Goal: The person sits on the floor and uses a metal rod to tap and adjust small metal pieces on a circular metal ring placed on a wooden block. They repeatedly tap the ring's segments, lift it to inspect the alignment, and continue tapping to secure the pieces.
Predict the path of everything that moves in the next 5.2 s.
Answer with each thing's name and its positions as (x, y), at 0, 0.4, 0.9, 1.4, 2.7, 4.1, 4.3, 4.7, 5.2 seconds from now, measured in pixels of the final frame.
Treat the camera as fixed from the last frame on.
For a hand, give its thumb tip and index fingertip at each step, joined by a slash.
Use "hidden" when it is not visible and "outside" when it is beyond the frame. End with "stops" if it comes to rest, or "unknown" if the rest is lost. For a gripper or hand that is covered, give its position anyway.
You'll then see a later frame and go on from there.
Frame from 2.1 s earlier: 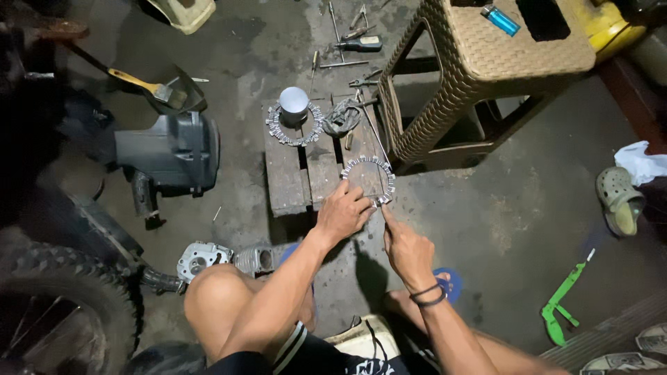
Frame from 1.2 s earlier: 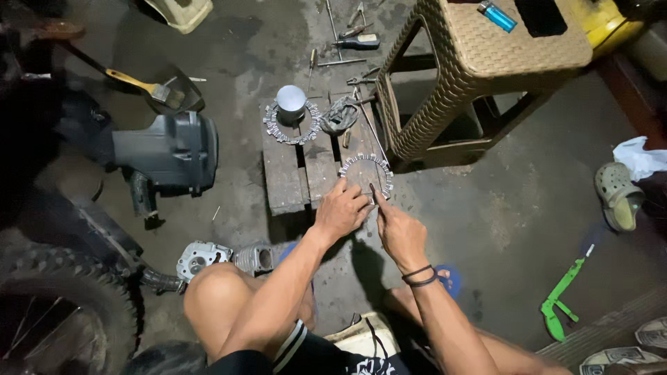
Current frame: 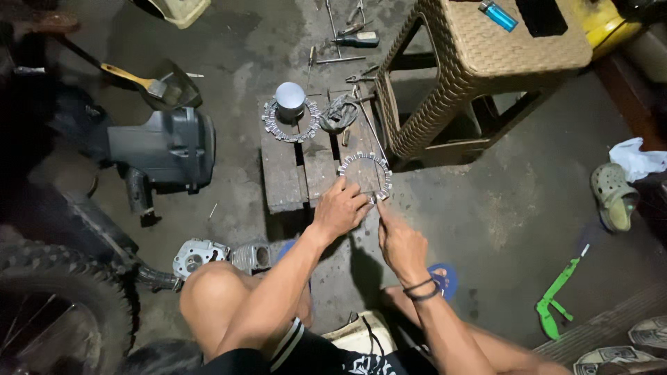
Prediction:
toothed metal clutch ring: (364, 178) (364, 178) (365, 180) (365, 178) (348, 179) (355, 162) (360, 162) (363, 161) (362, 152)
thin flat rusty metal rod: (398, 270) (401, 269) (398, 261) (400, 268) (433, 169) (415, 189) (422, 188) (431, 191) (427, 199)
left hand: (370, 204)/(362, 205) (370, 202)/(361, 203) (370, 204)/(362, 205) (369, 204)/(364, 204) (336, 180)/(338, 170) (353, 170)/(351, 166) (357, 169)/(357, 165) (361, 170)/(360, 166) (357, 162)/(357, 155)
right hand: (383, 227)/(377, 203) (385, 225)/(380, 204) (386, 214)/(379, 194) (387, 222)/(380, 201) (395, 181)/(387, 172) (394, 198)/(389, 194) (393, 196)/(392, 193) (396, 197)/(394, 196) (392, 201)/(390, 200)

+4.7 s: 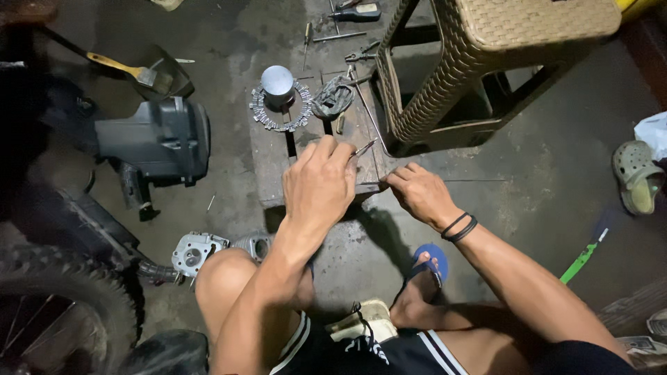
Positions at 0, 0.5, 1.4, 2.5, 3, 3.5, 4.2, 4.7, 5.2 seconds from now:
toothed metal clutch ring: (354, 153) (353, 143) (369, 138) (386, 145) (373, 176) (361, 167) stops
thin flat rusty metal rod: (434, 181) (429, 189) (405, 199) (394, 251) (416, 257) (416, 258) (409, 251) (402, 251) (407, 255)
left hand: (352, 164)/(350, 159) (349, 154)/(347, 147) (366, 148)/(365, 139) (385, 154)/(384, 144) (370, 176)/(365, 178) (369, 190)/(368, 192) (352, 182)/(356, 181) (355, 197)/(356, 191) (359, 194)/(357, 193)
right hand: (396, 188)/(393, 186) (391, 192)/(389, 192) (393, 193)/(398, 189) (372, 208)/(372, 200) (420, 207)/(420, 201) (411, 203)/(411, 193) (400, 203)/(398, 186) (394, 204)/(389, 189) (399, 205)/(393, 183)

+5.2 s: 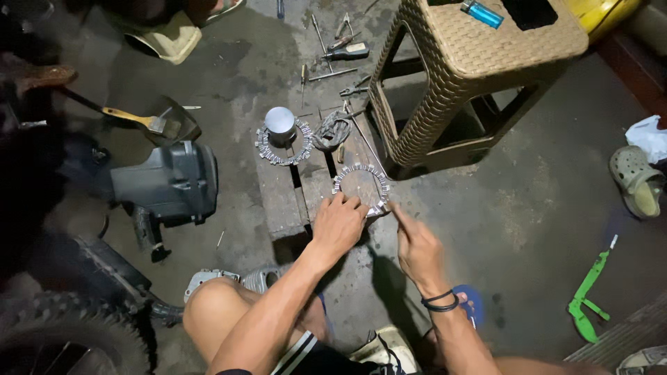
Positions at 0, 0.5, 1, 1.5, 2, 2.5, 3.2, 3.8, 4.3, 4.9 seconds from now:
toothed metal clutch ring: (361, 191) (361, 189) (363, 188) (366, 190) (370, 192) (368, 192) (366, 192) (403, 166) (432, 173) (442, 155)
thin flat rusty metal rod: (417, 277) (417, 279) (416, 273) (409, 266) (409, 268) (408, 272) (509, 240) (469, 197) (496, 196) (516, 194)
left hand: (364, 220)/(362, 219) (360, 220)/(361, 217) (369, 218)/(376, 214) (373, 219)/(378, 217) (373, 220)/(379, 217) (372, 222)/(378, 218) (379, 219)/(374, 217) (372, 172)/(369, 167) (392, 152)/(400, 151) (401, 148)/(400, 141)
right hand: (403, 228)/(395, 207) (403, 232)/(390, 214) (401, 230)/(391, 210) (392, 223)/(383, 202) (393, 229)/(384, 204) (392, 230)/(384, 207) (452, 208)/(444, 192) (428, 170)/(428, 155) (473, 168)/(466, 167) (488, 167)/(481, 163)

